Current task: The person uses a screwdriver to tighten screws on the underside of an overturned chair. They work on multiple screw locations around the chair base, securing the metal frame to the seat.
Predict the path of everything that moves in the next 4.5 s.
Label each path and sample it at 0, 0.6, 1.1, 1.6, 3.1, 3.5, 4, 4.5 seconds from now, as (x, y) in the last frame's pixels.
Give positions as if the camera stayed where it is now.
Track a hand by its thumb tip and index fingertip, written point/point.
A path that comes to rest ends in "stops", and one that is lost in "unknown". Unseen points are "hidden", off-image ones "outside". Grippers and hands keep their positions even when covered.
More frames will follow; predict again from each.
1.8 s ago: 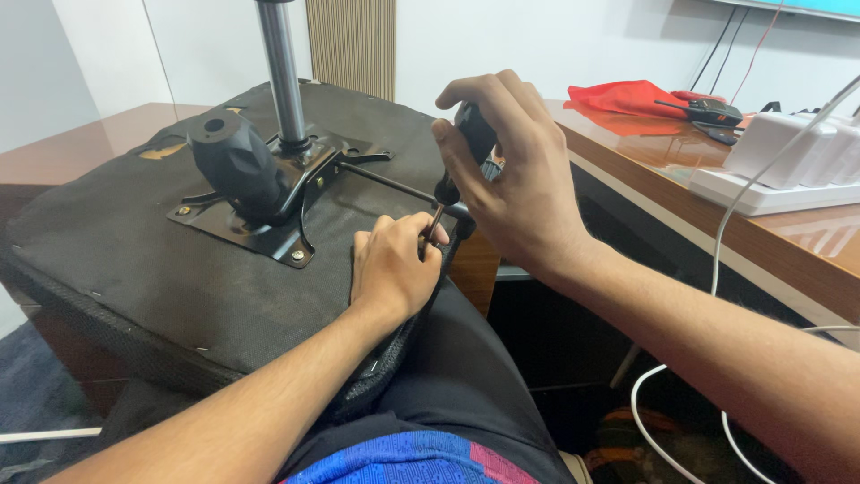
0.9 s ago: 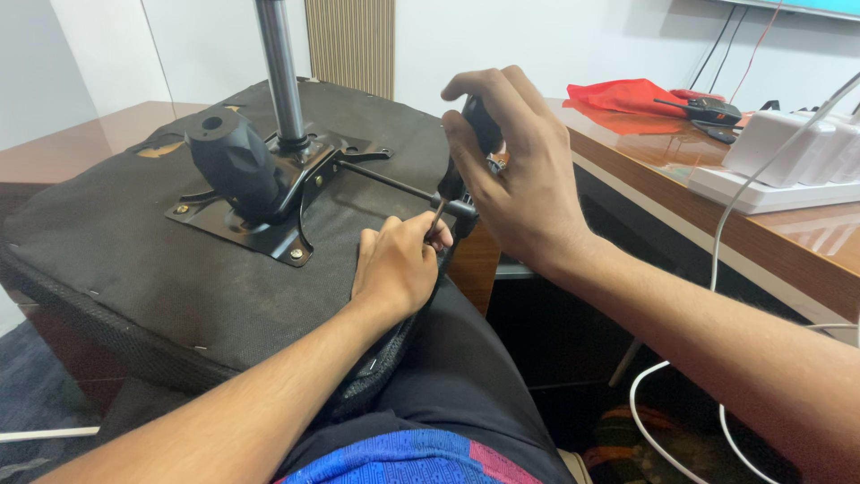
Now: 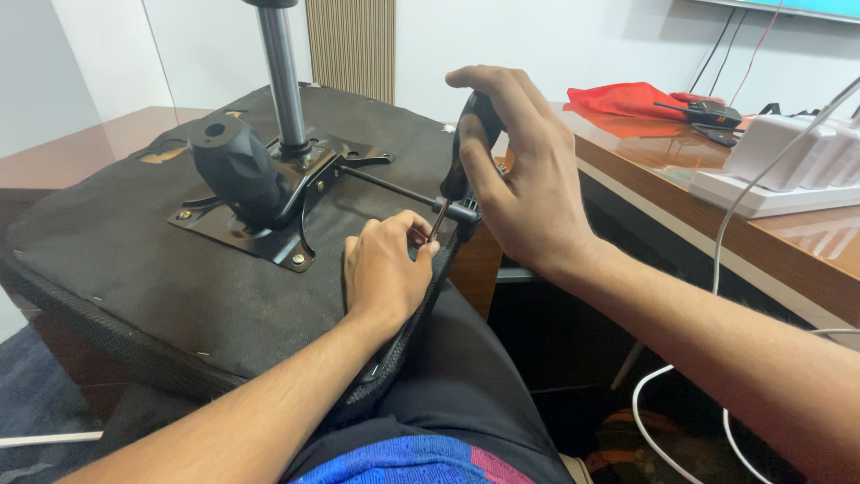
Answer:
right hand: (471, 129)/(455, 85) (483, 130)/(455, 59) (458, 129)/(450, 86) (492, 144)/(460, 88) (471, 132)/(463, 100) (458, 127)/(450, 92) (487, 138)/(459, 62) (453, 128)/(450, 92)

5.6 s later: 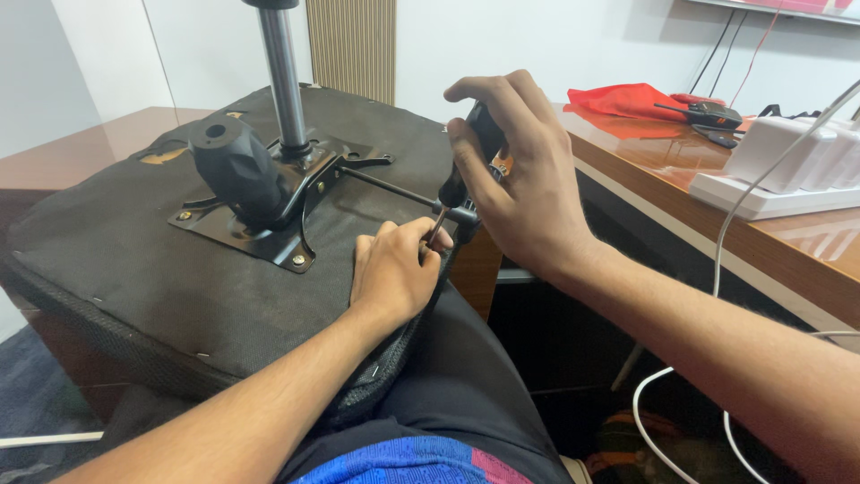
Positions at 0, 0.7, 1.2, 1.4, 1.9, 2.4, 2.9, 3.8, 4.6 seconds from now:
left hand: (431, 250)/(445, 247) (430, 249)/(447, 251) (421, 250)/(442, 234) (426, 247)/(425, 233) (430, 247)/(426, 237) (433, 248)/(430, 239) (434, 253)/(432, 243) (434, 252)/(437, 247) (430, 251)/(440, 250)
right hand: (453, 131)/(452, 101) (471, 132)/(452, 79) (448, 128)/(444, 94) (479, 146)/(451, 84) (476, 135)/(453, 69) (472, 124)/(449, 92) (479, 130)/(456, 77) (476, 135)/(455, 77) (487, 138)/(447, 83)

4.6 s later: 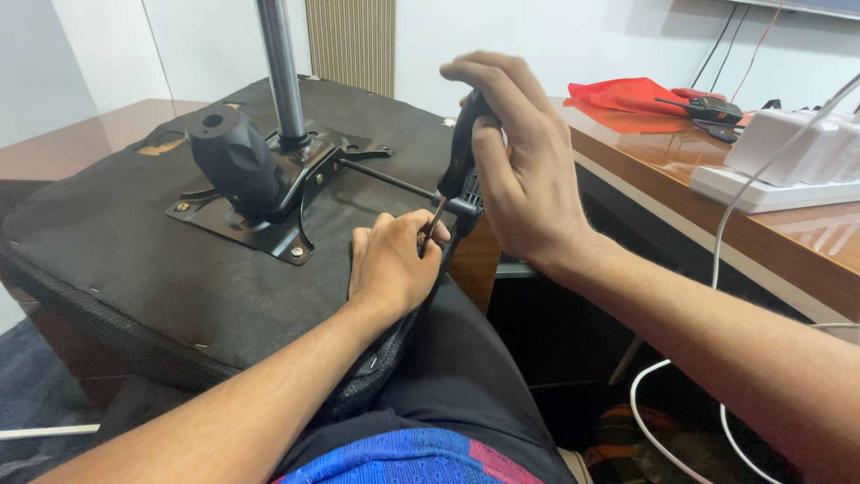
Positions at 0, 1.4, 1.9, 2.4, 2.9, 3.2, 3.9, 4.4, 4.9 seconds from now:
right hand: (491, 129)/(450, 73) (461, 122)/(443, 82) (492, 124)/(461, 60) (460, 121)/(450, 86) (492, 126)/(467, 62) (482, 122)/(464, 69) (497, 130)/(460, 69) (469, 115)/(457, 72) (445, 115)/(451, 94)

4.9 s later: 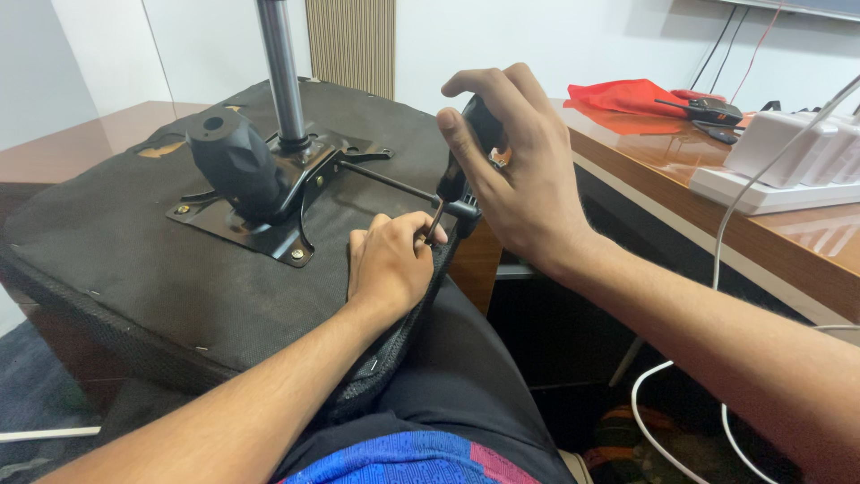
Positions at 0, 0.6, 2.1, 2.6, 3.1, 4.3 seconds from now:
right hand: (445, 118)/(450, 97) (484, 124)/(462, 73) (492, 129)/(459, 80) (497, 122)/(468, 83) (501, 131)/(471, 62) (491, 122)/(471, 58)

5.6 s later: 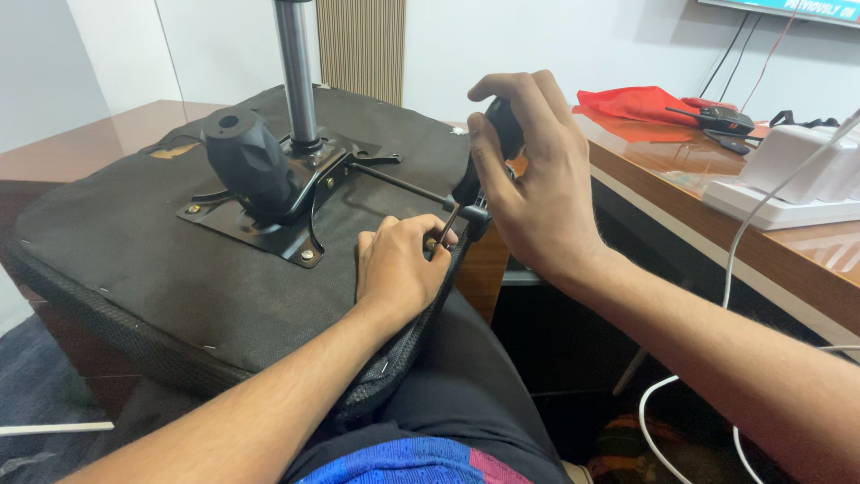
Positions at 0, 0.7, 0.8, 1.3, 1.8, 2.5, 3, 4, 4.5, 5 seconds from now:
left hand: (442, 249)/(449, 245) (441, 245)/(450, 240) (440, 246)/(449, 241) (440, 246)/(447, 236) (437, 246)/(441, 235) (435, 244)/(444, 237) (435, 244)/(445, 236) (433, 241)/(449, 242) (434, 242)/(449, 245) (433, 246)/(439, 224)
right hand: (478, 124)/(480, 101) (488, 119)/(485, 70) (480, 122)/(478, 88) (516, 137)/(490, 83) (493, 134)/(484, 91) (513, 136)/(486, 50) (489, 119)/(483, 88) (506, 128)/(484, 80) (477, 127)/(477, 96) (523, 140)/(484, 83)

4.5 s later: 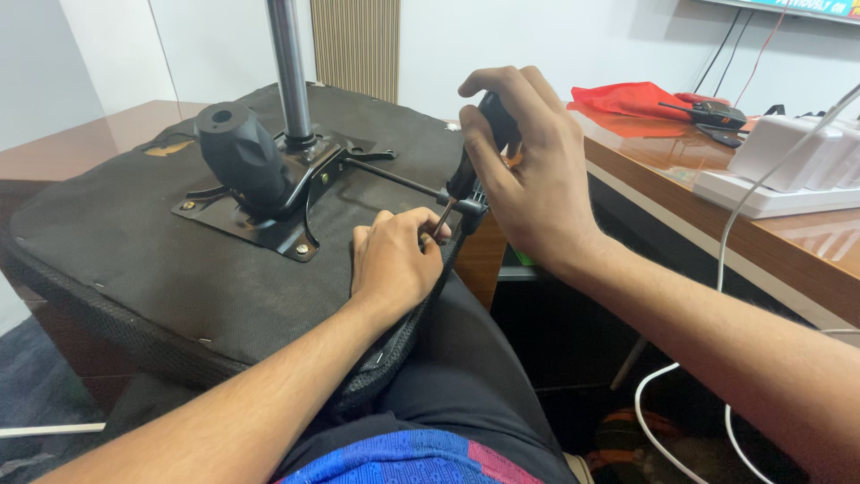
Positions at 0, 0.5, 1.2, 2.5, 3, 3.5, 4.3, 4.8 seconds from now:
left hand: (429, 238)/(444, 240) (428, 242)/(433, 220) (430, 242)/(436, 230) stops
right hand: (468, 121)/(468, 90) (514, 133)/(475, 77) (498, 124)/(477, 88) (502, 108)/(483, 66) (488, 111)/(481, 82) (505, 115)/(484, 74) (468, 112)/(466, 82) (506, 125)/(479, 48)

